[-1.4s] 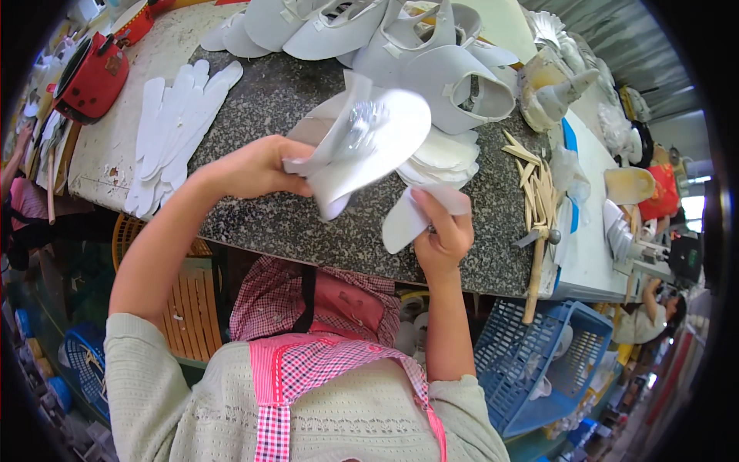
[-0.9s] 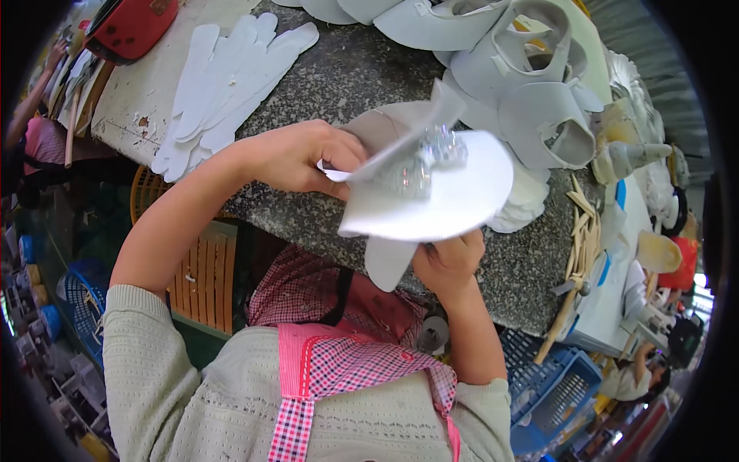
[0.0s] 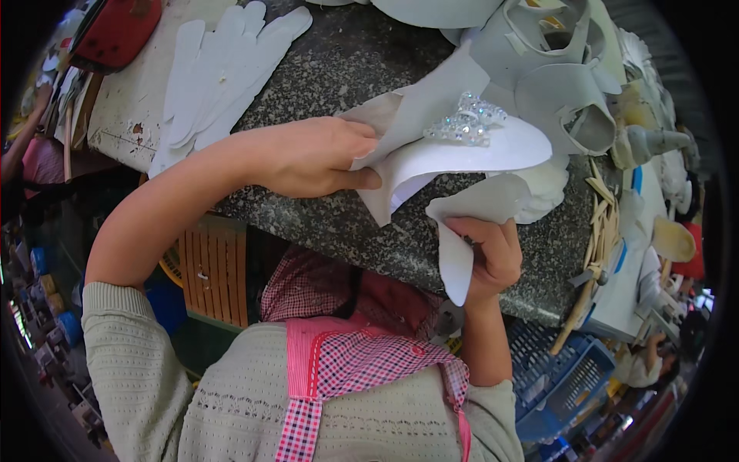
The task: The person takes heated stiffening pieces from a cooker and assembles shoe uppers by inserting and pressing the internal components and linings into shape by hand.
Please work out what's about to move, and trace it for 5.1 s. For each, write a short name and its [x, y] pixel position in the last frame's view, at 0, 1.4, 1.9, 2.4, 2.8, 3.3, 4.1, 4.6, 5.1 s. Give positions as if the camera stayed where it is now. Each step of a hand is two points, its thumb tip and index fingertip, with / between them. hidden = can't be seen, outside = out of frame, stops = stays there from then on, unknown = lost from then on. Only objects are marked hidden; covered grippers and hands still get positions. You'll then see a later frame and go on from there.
white shoe upper with rhinestone bow: [439, 135] [360, 212] [396, 150] [416, 132] [419, 135] [426, 132] [422, 124] [438, 167] [455, 183]
white curved heel stiffener: [464, 216] hidden [342, 217] [396, 170] [391, 175] [398, 185] [409, 160] [397, 193] hidden
left hand: [366, 186]/[371, 170] [303, 192]/[336, 155] [328, 207]/[365, 166] [340, 201]/[364, 184] [338, 198]/[365, 180] [348, 199]/[370, 183] [342, 190]/[369, 175] [339, 175]/[350, 165] [310, 253]/[324, 243]
right hand: [435, 229]/[454, 217] [378, 196]/[383, 184] [383, 208]/[394, 184] [404, 169]/[422, 163] [396, 178]/[416, 168] [413, 165]/[429, 156] [445, 161]/[459, 158] [423, 212]/[421, 179] [398, 212]/[383, 177]

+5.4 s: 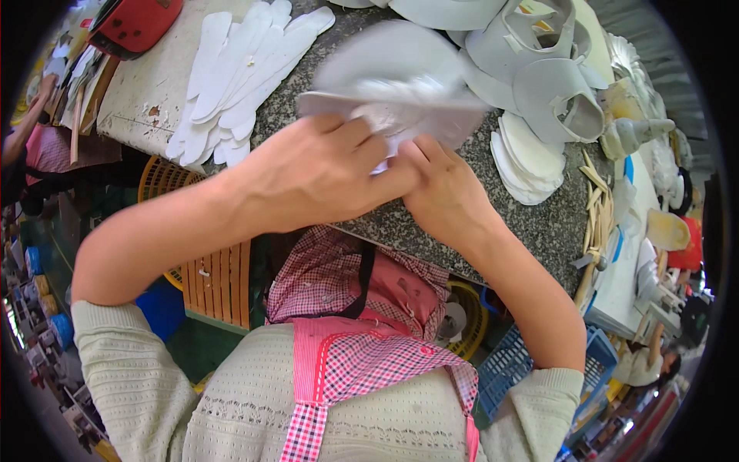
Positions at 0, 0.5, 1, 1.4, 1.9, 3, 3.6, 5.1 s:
white shoe upper with rhinestone bow: [393, 92] [348, 152] [404, 121] [453, 124] [466, 120] [395, 140] [393, 153] [467, 138]
white curved heel stiffener: hidden hidden hidden hidden hidden [406, 171] hidden [451, 165]
left hand: [362, 193]/[375, 178] [326, 209]/[337, 194] [392, 161]/[409, 140] [417, 170]/[433, 154] [423, 160]/[429, 153] [379, 184]/[391, 170] [368, 189]/[393, 174] [403, 178]/[411, 145]
right hand: [405, 185]/[404, 169] [367, 190]/[381, 175] [431, 141]/[431, 130] [455, 148]/[460, 116] [463, 144]/[461, 116] [432, 192]/[432, 175] [436, 207]/[430, 184] [461, 233]/[480, 209]

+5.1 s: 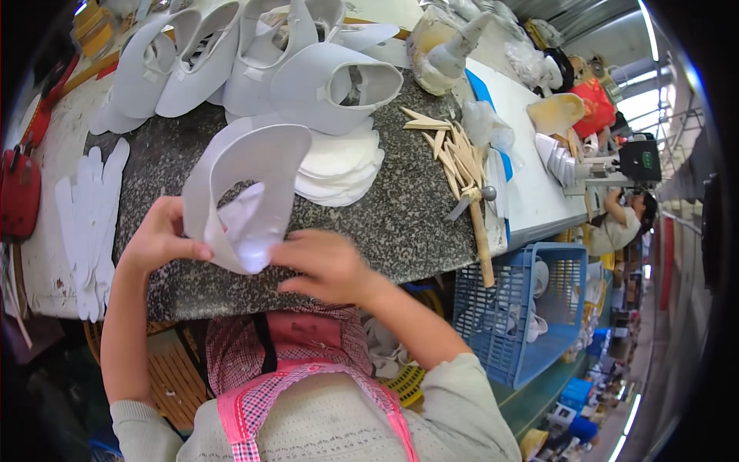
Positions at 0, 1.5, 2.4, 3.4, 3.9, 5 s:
white shoe upper with rhinestone bow: [246, 194] [190, 228] [234, 308] [238, 301] [241, 297] [247, 286]
white curved heel stiffener: [245, 225] [215, 270] hidden hidden hidden hidden
thin beige reinforcing strip: hidden [219, 288] [224, 290] [237, 292] [250, 284] [253, 262]
left hand: [209, 263]/[212, 227] [189, 291]/[188, 276] [201, 317]/[203, 310] [210, 326]/[209, 326] [206, 321]/[207, 320] [213, 324]/[210, 320]
right hand: [290, 273]/[287, 246] [263, 258]/[241, 252] [255, 299]/[232, 284] [230, 277]/[227, 261] [236, 277]/[233, 274] [264, 262]/[251, 238]

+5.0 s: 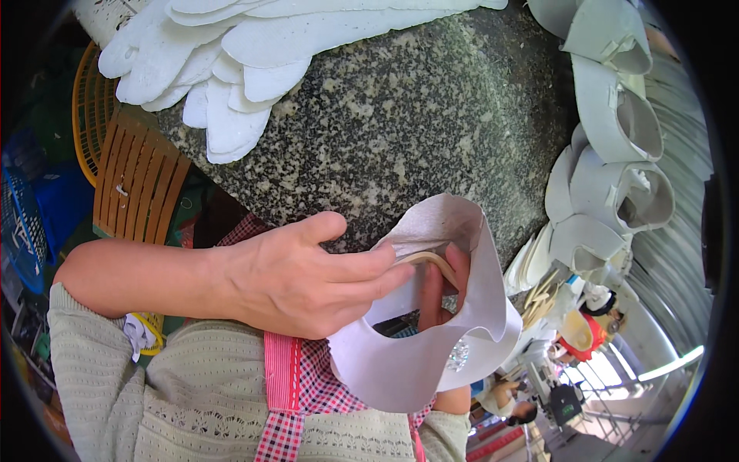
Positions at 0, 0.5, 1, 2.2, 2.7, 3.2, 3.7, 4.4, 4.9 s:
white shoe upper with rhinestone bow: [430, 303] [471, 289] [484, 231] [495, 227] [530, 266] [521, 336] [531, 346] [523, 310] [510, 293]
white curved heel stiffener: hidden hidden [425, 264] [440, 259] hidden hidden hidden hidden hidden
thin beige reinforcing strip: [427, 258] [450, 249] [420, 228] [439, 222] hidden hidden hidden hidden hidden
left hand: [348, 292]/[349, 284] [378, 277]/[395, 260] [390, 257]/[407, 238] [398, 262]/[427, 237] [446, 312]/[493, 273] [549, 331]/[541, 318] [475, 379]/[519, 375] [444, 342]/[467, 341] [433, 319]/[458, 314]
right hand: [437, 271]/[455, 247] [422, 258]/[443, 232] [444, 244]/[459, 218] [455, 240]/[464, 222] [459, 313]/[484, 292] [483, 379]/[529, 288] [505, 384]/[541, 298] [516, 356]/[533, 281] [501, 338]/[523, 277]

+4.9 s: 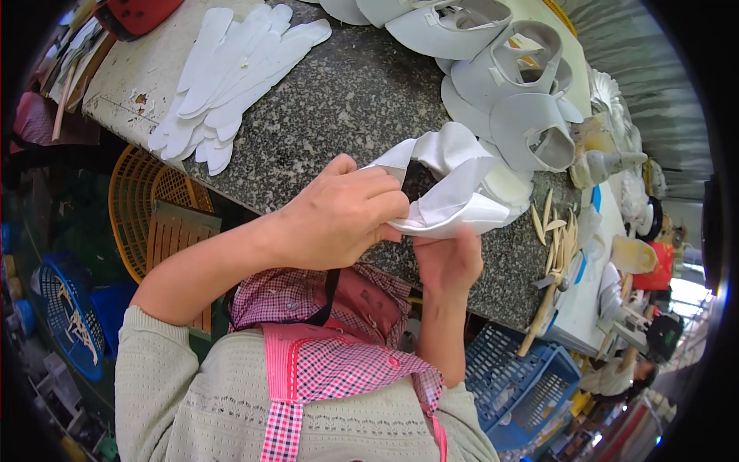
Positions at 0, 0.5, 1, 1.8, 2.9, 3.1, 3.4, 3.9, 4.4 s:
white shoe upper with rhinestone bow: [439, 187] [432, 189] [427, 190] [418, 187] [422, 204] [424, 200] [434, 206] [442, 200] [434, 186]
left hand: [386, 239]/[394, 218] [396, 213]/[392, 197] [400, 227]/[385, 202] [380, 236]/[376, 209] [389, 253]/[389, 231] [388, 242]/[389, 225] [385, 242]/[386, 229] [388, 239]/[384, 220] [413, 240]/[424, 213]
right hand: [462, 230]/[463, 181] [419, 244]/[438, 192] [423, 236]/[437, 189] [400, 243]/[430, 199] [445, 233]/[457, 198] [463, 225]/[469, 193] [469, 228]/[474, 195] [474, 234]/[484, 198] [449, 227]/[471, 195]

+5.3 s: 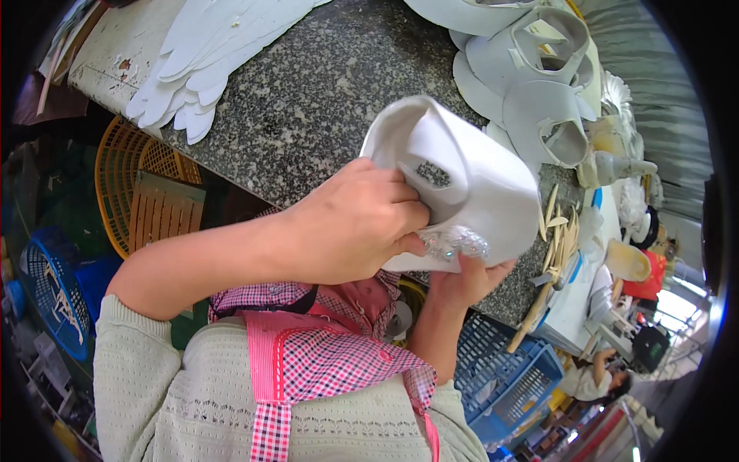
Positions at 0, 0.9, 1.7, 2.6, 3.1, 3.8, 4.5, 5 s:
white shoe upper with rhinestone bow: [453, 187] [420, 201] [415, 191] [395, 200] [396, 212] [379, 138] [401, 150] [412, 153]
left hand: [404, 247]/[419, 218] [394, 240]/[403, 214] [376, 230]/[385, 223] [451, 191]/[436, 183] [447, 185]/[453, 172] [397, 230]/[412, 217] [343, 195]/[369, 189] [356, 192]/[384, 176]
right hand: [464, 249]/[495, 207] [451, 231]/[448, 187] [479, 232]/[467, 185] [455, 256]/[441, 181] [442, 253]/[439, 185] [444, 244]/[494, 222] [410, 222]/[412, 192] [413, 227]/[416, 188]

